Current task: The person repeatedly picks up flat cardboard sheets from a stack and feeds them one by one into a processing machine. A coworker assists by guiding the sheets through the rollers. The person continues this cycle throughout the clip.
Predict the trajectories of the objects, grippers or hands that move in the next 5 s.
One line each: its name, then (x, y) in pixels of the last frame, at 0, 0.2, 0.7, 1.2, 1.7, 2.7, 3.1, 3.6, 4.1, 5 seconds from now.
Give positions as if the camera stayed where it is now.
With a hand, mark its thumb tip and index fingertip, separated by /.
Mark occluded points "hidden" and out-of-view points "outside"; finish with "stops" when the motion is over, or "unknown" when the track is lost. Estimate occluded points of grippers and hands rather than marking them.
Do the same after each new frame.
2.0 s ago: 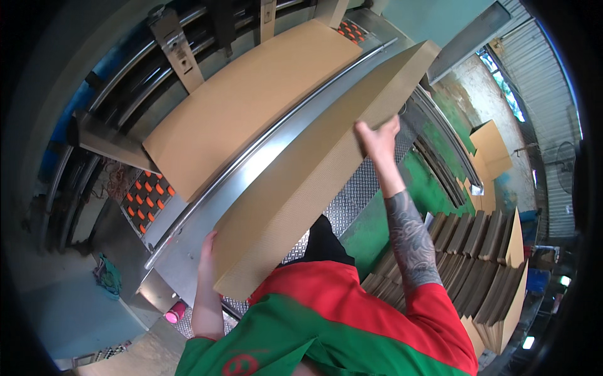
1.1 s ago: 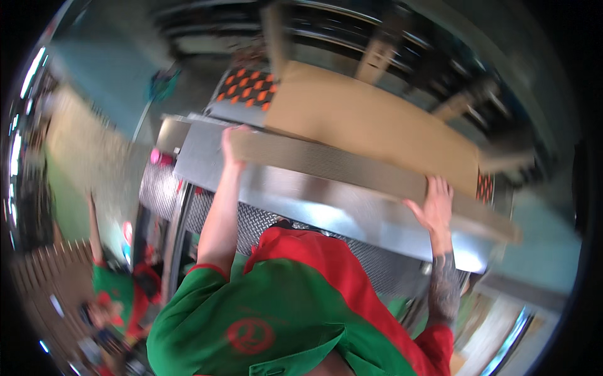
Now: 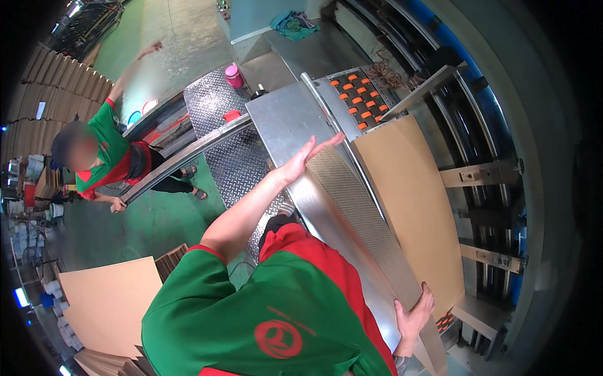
bundle of brown cardboard sheets: (372, 235) (370, 240) (370, 242) (356, 224) (361, 229) (351, 217) (353, 221) (356, 226) (357, 224) (367, 232)
left hand: (313, 136)/(341, 139) (312, 141)/(343, 152) (329, 158)/(343, 143) (343, 167)/(350, 146) (340, 165)/(349, 141) (344, 173)/(348, 154) (340, 170)/(343, 157) (342, 167)/(346, 155) (344, 163)/(347, 151) (316, 194)/(333, 167)
right hand: (395, 304)/(426, 286) (393, 306)/(424, 289) (391, 284)/(412, 261) (353, 225)/(360, 185) (356, 227)/(364, 186) (344, 216)/(359, 183) (344, 216)/(358, 181) (348, 214)/(360, 179) (355, 218)/(377, 183) (342, 224)/(380, 208)

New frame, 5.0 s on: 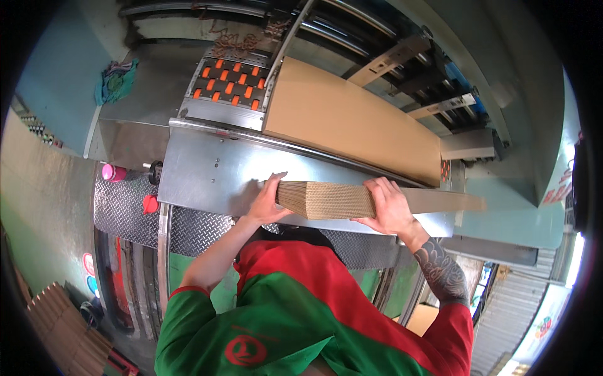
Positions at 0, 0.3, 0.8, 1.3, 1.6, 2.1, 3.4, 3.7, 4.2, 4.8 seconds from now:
bundle of brown cardboard sheets: (367, 201) (382, 203) (386, 170) (379, 167) (369, 181) (373, 168) (373, 134) (373, 139) (378, 139) (382, 138)
left hand: (296, 206)/(285, 173) (252, 184)/(240, 166) (145, 159)/(144, 111) (193, 164)/(192, 151) (236, 155)/(234, 166) (254, 208)/(251, 209) (260, 113)/(258, 114) (258, 113)/(258, 113) (259, 121)/(256, 124) (276, 115)/(275, 115)
right hand: (353, 220)/(367, 183) (393, 227)/(418, 181) (412, 211)/(393, 205) (407, 210)/(395, 198) (410, 214)/(393, 214) (420, 202)/(404, 204) (405, 168)/(400, 169) (407, 168)/(398, 168) (416, 171)/(409, 169) (417, 173)/(410, 171)

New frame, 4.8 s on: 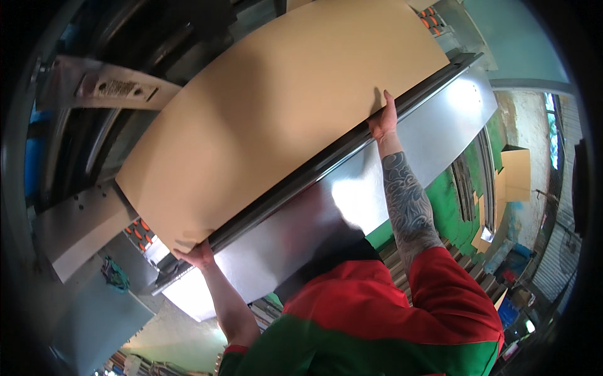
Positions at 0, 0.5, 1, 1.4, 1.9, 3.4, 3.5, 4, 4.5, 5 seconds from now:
bundle of brown cardboard sheets: (278, 118) (269, 115) (263, 111) (258, 152) stops
bundle of brown cardboard sheets: hidden hidden hidden hidden hidden outside outside outside outside (428, 349)
left hand: (172, 248)/(176, 229) (180, 239)/(190, 224) (181, 230)/(190, 213) (211, 242)/(213, 230) (267, 279)/(254, 264) (362, 327)/(367, 315) (366, 342)/(374, 332) (373, 369)/(401, 363) (388, 366)/(406, 358) outside
right hand: (386, 91)/(374, 88) (359, 95)/(352, 94) (352, 101)/(344, 98) (352, 144)/(364, 122) (351, 269)/(358, 255) (305, 326)/(304, 323) (309, 327)/(307, 323) (295, 322)/(290, 319) (350, 332)/(348, 324) (404, 319)/(410, 297)

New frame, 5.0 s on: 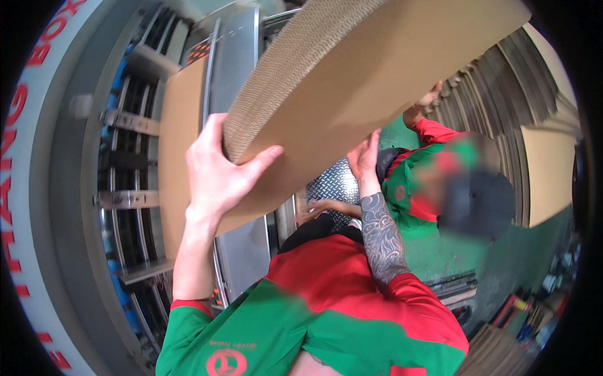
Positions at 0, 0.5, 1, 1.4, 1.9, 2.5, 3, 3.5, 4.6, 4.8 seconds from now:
bundle of brown cardboard sheets: (344, 94) (206, 170) (222, 193) (252, 202) (242, 273) (250, 321) (238, 301) (250, 187) (230, 235) (226, 248)
left hand: (271, 150)/(240, 124) (204, 263)/(169, 260) (223, 256)/(194, 260) (270, 245)/(243, 250) (258, 315)/(244, 333) (271, 365)/(258, 346) (265, 343)/(252, 333) (247, 343)/(239, 328) (245, 343)/(241, 322) (251, 341)/(242, 334)
right hand: (380, 131)/(358, 117) (274, 174)/(251, 192) (265, 198)/(261, 222) (302, 192)/(293, 195) (234, 174)/(230, 169) (227, 167)/(219, 159) (223, 155)/(214, 145) (205, 176)/(204, 160) (204, 163)/(197, 149) (206, 156)/(200, 144)

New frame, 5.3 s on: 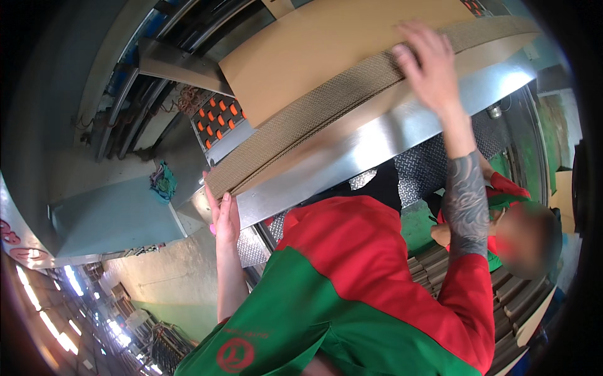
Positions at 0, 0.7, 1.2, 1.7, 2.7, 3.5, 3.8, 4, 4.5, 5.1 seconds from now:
bundle of brown cardboard sheets: (353, 103) (386, 78) (396, 65) (402, 61) (412, 52) (426, 49) (416, 45) (421, 42) (414, 45) (412, 47)
left hand: (226, 194)/(206, 173) (209, 192)/(200, 167) (200, 183)/(201, 159) (205, 175)/(200, 157) (192, 165)/(203, 155) (207, 170)/(215, 153) (211, 166)/(223, 156) (208, 170)/(223, 157) (207, 174)/(218, 160) (209, 163)/(219, 149)
right hand: (399, 50)/(401, 28) (352, 97)/(357, 64) (340, 50)/(351, 57) (337, 51)/(343, 40) (332, 48)/(351, 63) (353, 45)/(364, 54) (437, 22)/(437, 13) (468, 10)/(460, 9) outside/(462, 0) outside/(425, 13)

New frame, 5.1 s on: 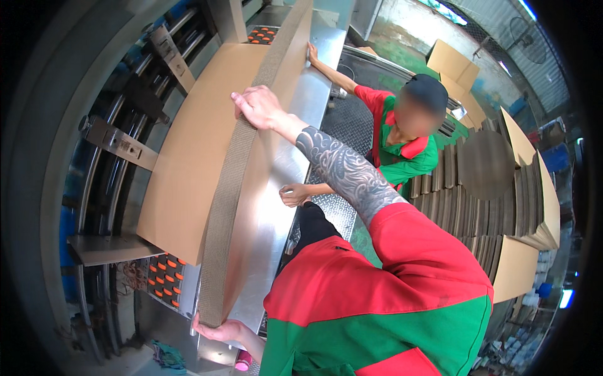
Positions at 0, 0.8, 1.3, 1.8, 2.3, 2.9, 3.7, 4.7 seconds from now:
bundle of brown cardboard sheets: (250, 150) (247, 157) (246, 156) (244, 157) (239, 157) (215, 216) (225, 203) (213, 204)
left hand: (199, 327)/(197, 313) (198, 321)/(191, 309) (198, 323)/(190, 308) (193, 319)/(191, 307) (197, 325)/(177, 306) (192, 341)/(168, 314) (191, 338)/(168, 303) (193, 331)/(176, 301)
right hand: (236, 99)/(242, 109) (206, 191)/(220, 189) (209, 188)/(220, 188) (207, 185)/(217, 185) (205, 183)/(215, 183) (208, 175)/(215, 173) (205, 168)/(215, 167) (206, 171)/(211, 166)

